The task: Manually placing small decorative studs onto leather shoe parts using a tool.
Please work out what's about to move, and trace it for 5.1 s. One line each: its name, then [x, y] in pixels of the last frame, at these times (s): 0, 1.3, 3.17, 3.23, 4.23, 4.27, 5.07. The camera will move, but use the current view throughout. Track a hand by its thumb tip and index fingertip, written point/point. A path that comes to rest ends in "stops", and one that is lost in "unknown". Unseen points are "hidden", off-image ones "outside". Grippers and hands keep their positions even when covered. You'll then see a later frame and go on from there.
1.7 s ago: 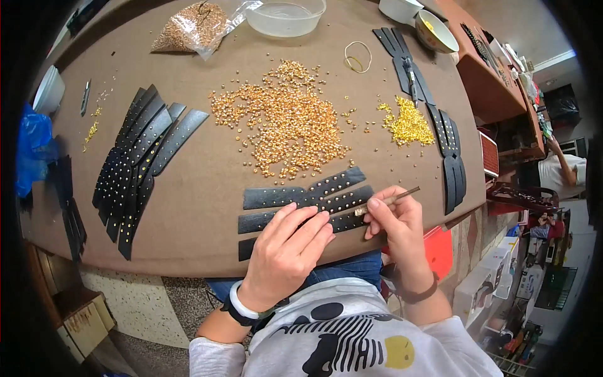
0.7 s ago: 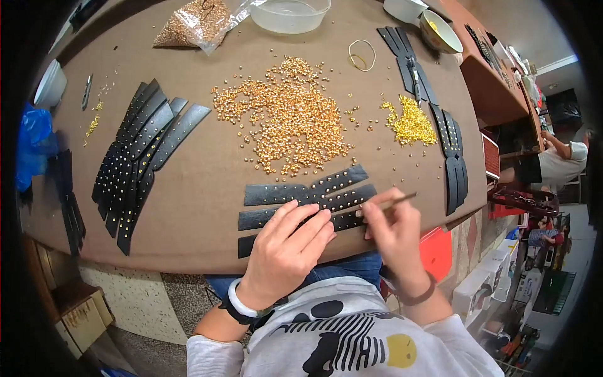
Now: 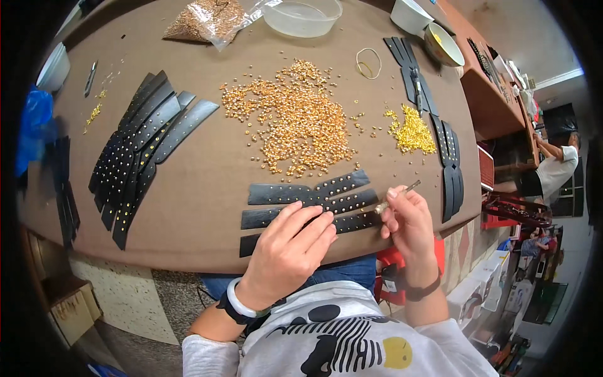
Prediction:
thin metal stud tool with tape-wrapped tip: [397, 196] [391, 204] [393, 211] [389, 212] [391, 218] [392, 219] [380, 226]
left hand: [331, 240]/[331, 229] [353, 234]/[355, 222] [360, 222]/[365, 211] [360, 222]/[364, 211] [365, 225]/[364, 220] [364, 225]/[363, 220] [343, 224]/[349, 215]
right hand: [393, 189]/[390, 200] [385, 195]/[381, 212] [390, 200]/[381, 213] [389, 200]/[381, 212] [392, 210]/[385, 219] [392, 211]/[384, 219] [399, 224]/[393, 220]

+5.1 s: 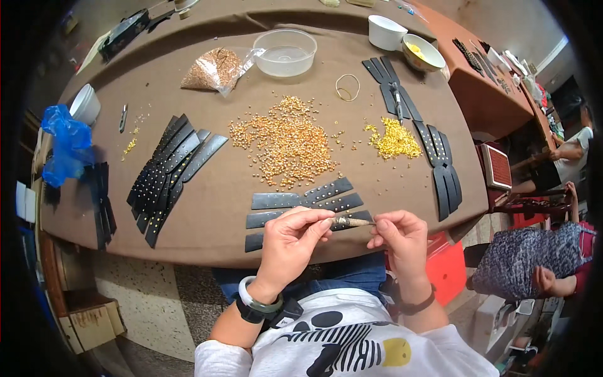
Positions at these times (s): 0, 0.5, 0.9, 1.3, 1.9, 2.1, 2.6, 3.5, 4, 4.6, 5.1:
thin metal stud tool with tape-wrapped tip: [362, 222] [355, 235] [353, 244] [354, 235] [341, 226] [344, 231] [350, 271] [384, 253] [369, 254] [419, 223] [438, 198]
left hand: [327, 222]/[332, 214] [317, 221]/[328, 216] [315, 223]/[327, 222] [320, 213]/[333, 206] [303, 205]/[316, 201] [305, 205]/[317, 201] [347, 241]/[353, 243] [369, 208]/[382, 215] [372, 216]/[379, 218] [368, 203]/[371, 182] [386, 169]/[391, 162]
right hand: [381, 221]/[376, 218] [366, 238]/[355, 235] [363, 244]/[350, 250] [364, 234]/[353, 250] [380, 225]/[346, 243] [379, 219]/[344, 243] [347, 286]/[342, 290] [389, 259]/[378, 275] [365, 265]/[356, 273] [406, 229]/[401, 229] [429, 190]/[423, 184]

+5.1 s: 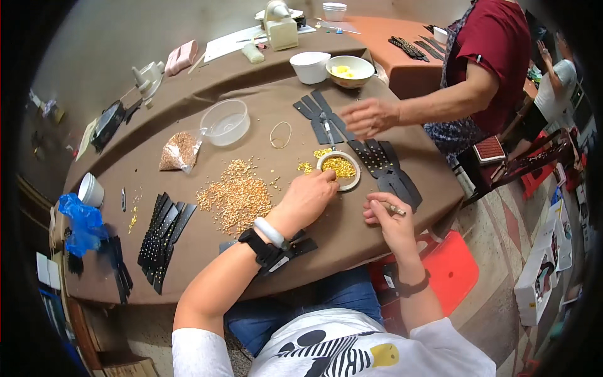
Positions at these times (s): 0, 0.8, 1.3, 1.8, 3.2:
thin metal stud tool with tape-wrapped tip: [388, 206] [393, 208] [329, 195] [325, 187] [357, 186]
thin white tape roll: [338, 172] [302, 138] [291, 174] [302, 182] [304, 181]
left hand: [329, 195]/[333, 188] [283, 147]/[294, 143] [282, 176]/[290, 172] [286, 181]/[296, 179] [280, 189]/[289, 187]
right hand: [374, 202]/[369, 198] [380, 202]/[372, 198] [311, 189]/[308, 163] [313, 185]/[309, 162] [336, 187]/[334, 167]

